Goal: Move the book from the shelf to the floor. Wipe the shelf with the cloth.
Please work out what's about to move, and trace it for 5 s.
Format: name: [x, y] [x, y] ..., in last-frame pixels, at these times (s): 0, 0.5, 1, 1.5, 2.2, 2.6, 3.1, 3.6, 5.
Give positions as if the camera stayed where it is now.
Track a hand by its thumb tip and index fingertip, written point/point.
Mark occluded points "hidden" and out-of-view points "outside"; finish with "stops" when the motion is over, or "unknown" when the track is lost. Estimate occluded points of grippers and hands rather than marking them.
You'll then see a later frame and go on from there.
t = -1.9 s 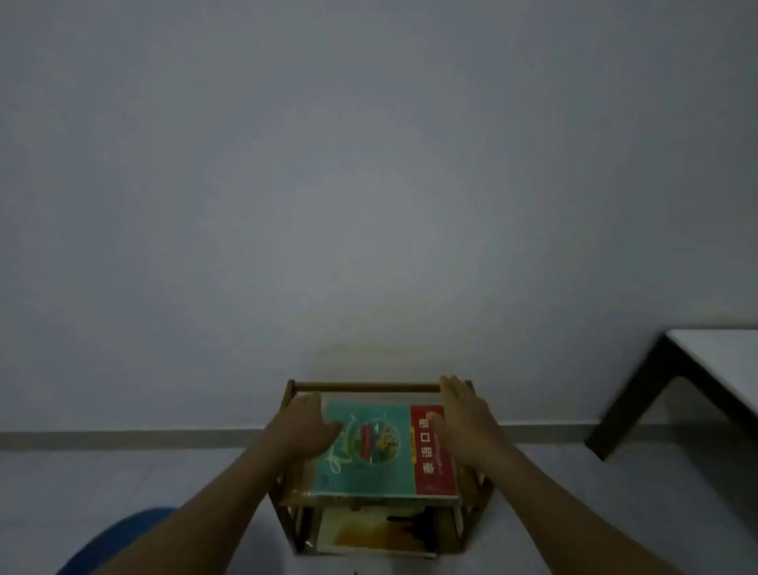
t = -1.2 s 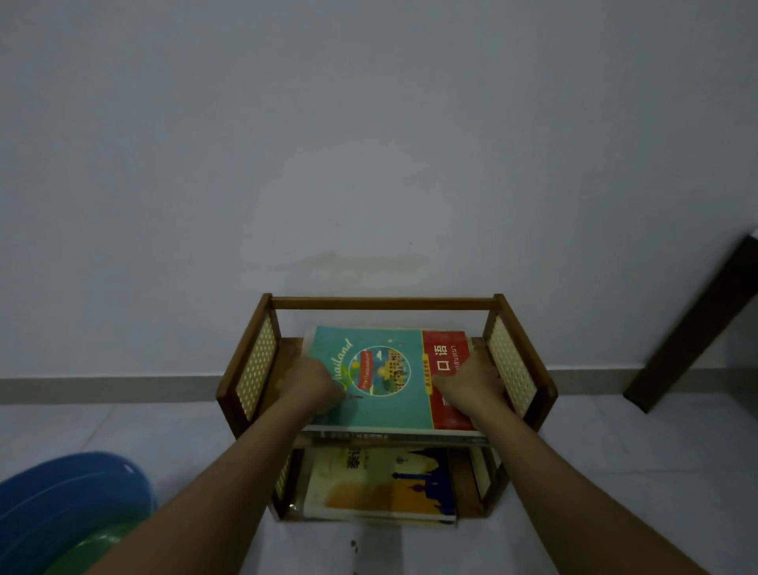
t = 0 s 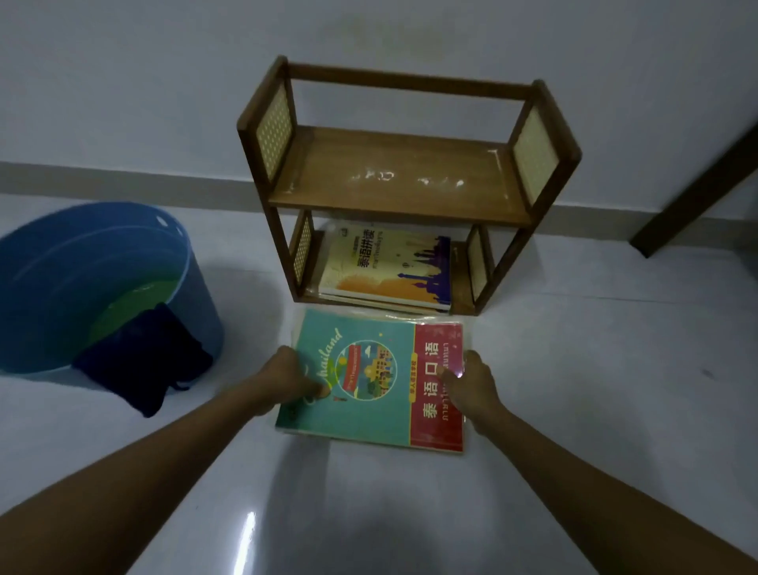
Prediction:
yellow book with purple skyline: [386, 266] [386, 266] [387, 265] [392, 288] [376, 374] [375, 341] stops
dark blue cloth: [144, 357] [144, 357] [144, 357] [144, 357] [144, 357] [144, 357] [169, 349] [317, 218] [466, 173]
left hand: [327, 390]/[312, 369] [316, 356]/[292, 339] [356, 261]/[350, 266] [341, 273]/[331, 298] [325, 362]/[311, 381] [251, 323]/[217, 281] [115, 341]/[108, 345] [295, 143]/[292, 131] [272, 90]/[275, 42]
right hand: [442, 370]/[447, 364] [427, 341]/[448, 314] [419, 273]/[434, 281] [445, 286]/[444, 293] [416, 362]/[437, 370] [344, 324]/[366, 280] [147, 345]/[115, 278] [287, 230]/[289, 178] [438, 152]/[465, 155]

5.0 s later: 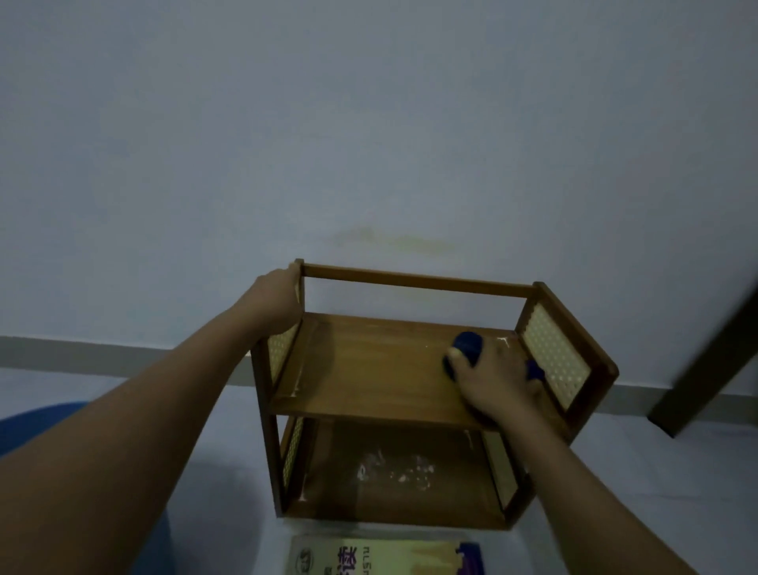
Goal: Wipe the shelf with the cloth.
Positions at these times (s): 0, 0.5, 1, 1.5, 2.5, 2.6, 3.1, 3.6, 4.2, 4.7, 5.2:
dark blue cloth: [480, 362] [486, 383] [338, 322] [374, 383] [462, 336] [387, 334] [480, 380] [355, 264] [397, 396] [434, 455] [369, 485]
left hand: [289, 292]/[297, 251] [294, 300]/[297, 253] [292, 292]/[297, 253] [290, 295]/[298, 256] [285, 298]/[297, 254] [285, 298]/[298, 254] [285, 300]/[297, 257] [285, 297]/[298, 253] [263, 342]/[256, 308] [295, 441]/[286, 419] [283, 458]/[276, 439]
right hand: [456, 350]/[480, 348] [462, 390]/[476, 361] [306, 337]/[311, 317] [364, 390]/[354, 377] [434, 341]/[446, 325] [356, 346]/[366, 324] [474, 392]/[474, 362] [366, 292]/[331, 256] [399, 448]/[372, 401] [439, 489]/[421, 439] [370, 501]/[352, 472]

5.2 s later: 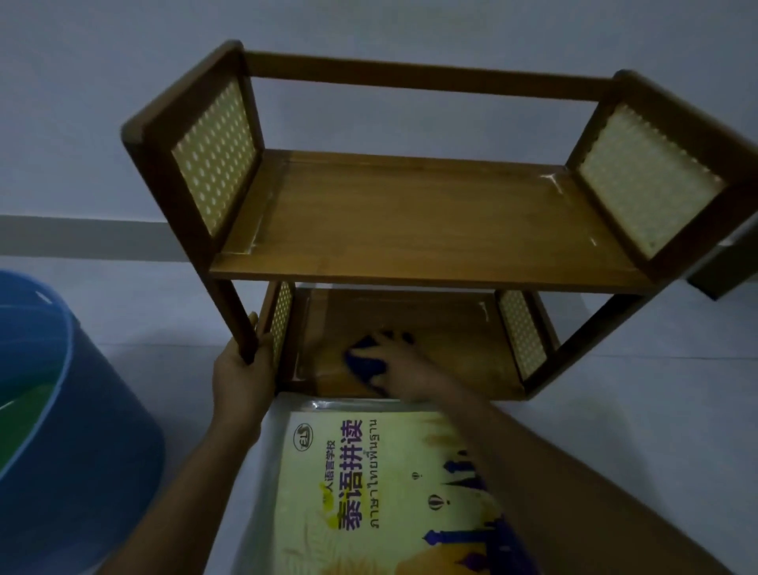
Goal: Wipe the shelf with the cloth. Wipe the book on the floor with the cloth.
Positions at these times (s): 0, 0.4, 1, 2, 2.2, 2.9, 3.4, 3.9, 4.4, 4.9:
dark blue cloth: [373, 358] [354, 353] [471, 321] [487, 373] [468, 335] [311, 367] [462, 348] [425, 327] [478, 440] [408, 464]
left hand: [263, 333]/[254, 312] [265, 332]/[276, 324] [271, 346]/[262, 305] [271, 350]/[261, 308] [271, 348]/[268, 311] [272, 352]/[261, 307] [273, 344]/[278, 313] [269, 344]/[266, 303] [310, 484]/[285, 431] unknown
right hand: [374, 373]/[353, 346] [347, 374]/[325, 346] [462, 329]/[463, 299] [497, 386]/[471, 365] [474, 338]/[462, 319] [315, 388]/[298, 363] [440, 369]/[460, 321] [432, 337]/[425, 317] [491, 477]/[467, 417] [404, 496]/[384, 436]

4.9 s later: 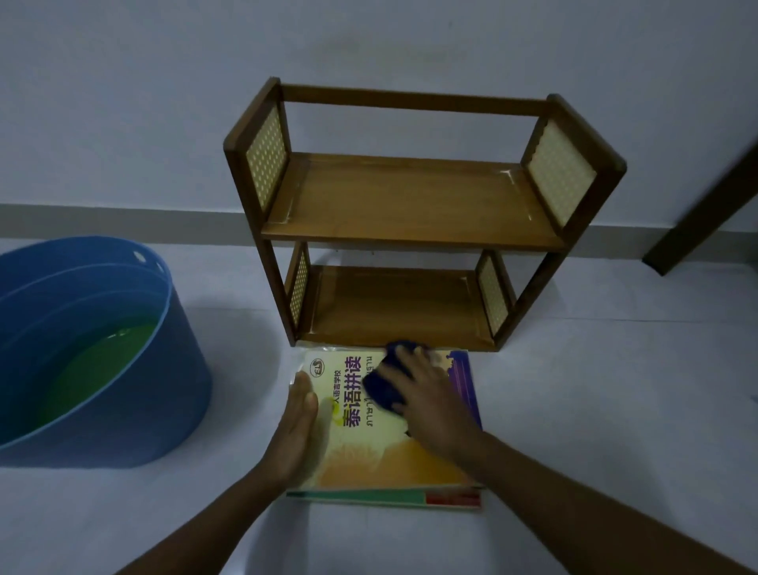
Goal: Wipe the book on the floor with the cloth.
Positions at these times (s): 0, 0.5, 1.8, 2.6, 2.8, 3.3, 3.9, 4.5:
yellow book with purple skyline: [383, 417] [383, 417] [383, 417] [383, 417] [383, 417] [406, 393] [386, 430] [386, 430]
dark blue cloth: [394, 377] [358, 363] [357, 433] [455, 395] [464, 395] [545, 359] [376, 471] [354, 458]
right hand: [391, 400]/[377, 357] [346, 391]/[344, 350] [363, 463]/[330, 422] [457, 416]/[450, 375] [465, 403]/[464, 368] [544, 348]/[557, 325] [362, 501]/[336, 482] [364, 486]/[332, 460]

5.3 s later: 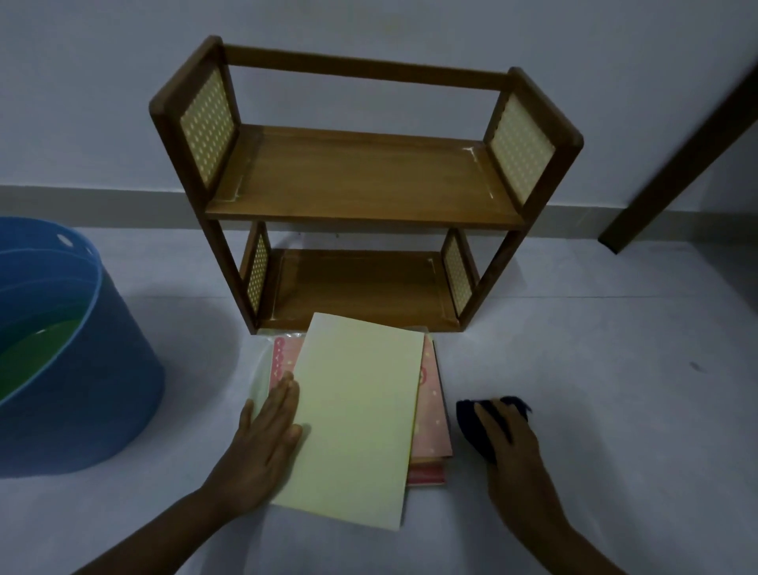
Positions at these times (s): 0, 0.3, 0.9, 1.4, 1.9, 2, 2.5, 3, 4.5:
yellow book with purple skyline: [353, 415] [353, 415] [355, 324] [390, 344] [593, 433] [584, 439] [571, 432] stops
dark blue cloth: [488, 424] [493, 462] [493, 462] [493, 462] [493, 462] [493, 462] [488, 451] [400, 377] [454, 407]
left hand: [297, 430]/[296, 381] [300, 429]/[297, 379] [306, 376]/[296, 316] [333, 371]/[349, 348] [555, 396]/[564, 402] [548, 406]/[557, 415] [448, 408]/[443, 355] [311, 458]/[278, 366] [329, 472]/[340, 421]
right hand: [499, 460]/[489, 402] [432, 490]/[441, 415] [455, 340]/[439, 322] [470, 365]/[465, 356] [649, 412]/[652, 386] [640, 416]/[635, 391] [468, 487]/[476, 410] [382, 407]/[380, 365] [446, 402]/[449, 373]

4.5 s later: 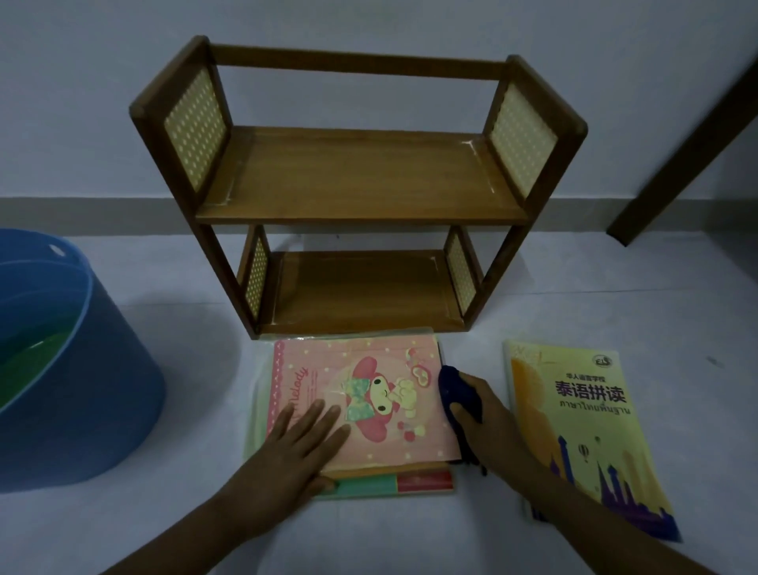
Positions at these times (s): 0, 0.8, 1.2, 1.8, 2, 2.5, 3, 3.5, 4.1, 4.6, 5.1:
pink My Melody notebook: [361, 401] [358, 380] [361, 421] [361, 421] [361, 421] [361, 421] [361, 421] [357, 406] [382, 342] [609, 404] [576, 431]
dark blue cloth: [459, 409] [502, 355] [385, 415] [348, 391] [407, 349] [417, 455] [487, 447] [503, 470] stops
left hand: [332, 479]/[343, 426] [302, 365]/[322, 388] [305, 455]/[298, 398] [309, 454]/[300, 401] [309, 457]/[300, 402] [307, 452]/[300, 401] [309, 455]/[303, 401] [276, 454]/[283, 392] [313, 371]/[330, 359] [588, 399]/[558, 372] [560, 420]/[518, 355]
right hand: [452, 404]/[454, 374] [494, 350]/[506, 321] [377, 492]/[350, 429] [343, 429]/[312, 386] [399, 371]/[384, 337] [425, 473]/[396, 445] [457, 476]/[463, 418] [417, 441]/[387, 427] [438, 344]/[433, 326] [651, 390]/[654, 366] [600, 420]/[626, 382]

